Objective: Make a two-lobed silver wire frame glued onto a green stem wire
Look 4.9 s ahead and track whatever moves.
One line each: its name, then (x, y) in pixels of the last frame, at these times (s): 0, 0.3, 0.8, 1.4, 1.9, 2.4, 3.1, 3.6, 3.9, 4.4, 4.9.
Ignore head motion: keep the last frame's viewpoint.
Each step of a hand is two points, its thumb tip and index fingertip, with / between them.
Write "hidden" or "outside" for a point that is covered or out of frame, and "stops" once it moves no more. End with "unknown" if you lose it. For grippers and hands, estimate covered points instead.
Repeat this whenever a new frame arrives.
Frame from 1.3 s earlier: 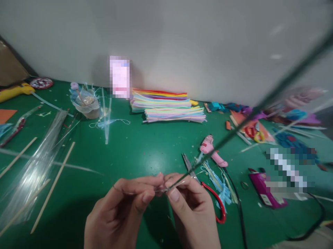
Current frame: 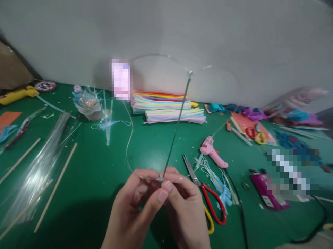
two-lobed silver wire frame on green stem: (177, 124) (176, 127) (183, 127) (185, 126) (166, 122) (163, 117) (154, 117) (153, 119) (158, 120) (162, 124) (169, 126)
left hand: (163, 184)/(159, 179) (161, 181)/(156, 182) (159, 182)/(157, 186) (159, 183)/(157, 187) (148, 174)/(146, 172) (144, 178)/(141, 174) (140, 177)/(135, 172) (139, 179)/(136, 174) (141, 179)/(137, 176) (143, 182)/(142, 178) (146, 189)/(143, 184)
right hand: (164, 182)/(165, 177) (166, 182)/(163, 178) (168, 183)/(161, 182) (168, 183)/(163, 182) (165, 172)/(165, 175) (197, 180)/(189, 160) (251, 184)/(236, 189) (206, 156)/(194, 144) (204, 133)/(178, 146) (193, 133)/(194, 139) (202, 169)/(204, 159)

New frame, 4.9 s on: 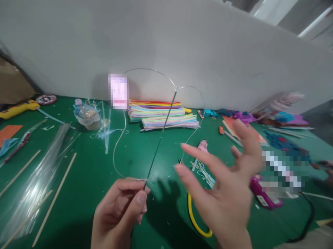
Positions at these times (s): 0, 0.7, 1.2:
right hand: (193, 170)/(194, 162) (236, 206)/(245, 205) (189, 201)/(198, 181)

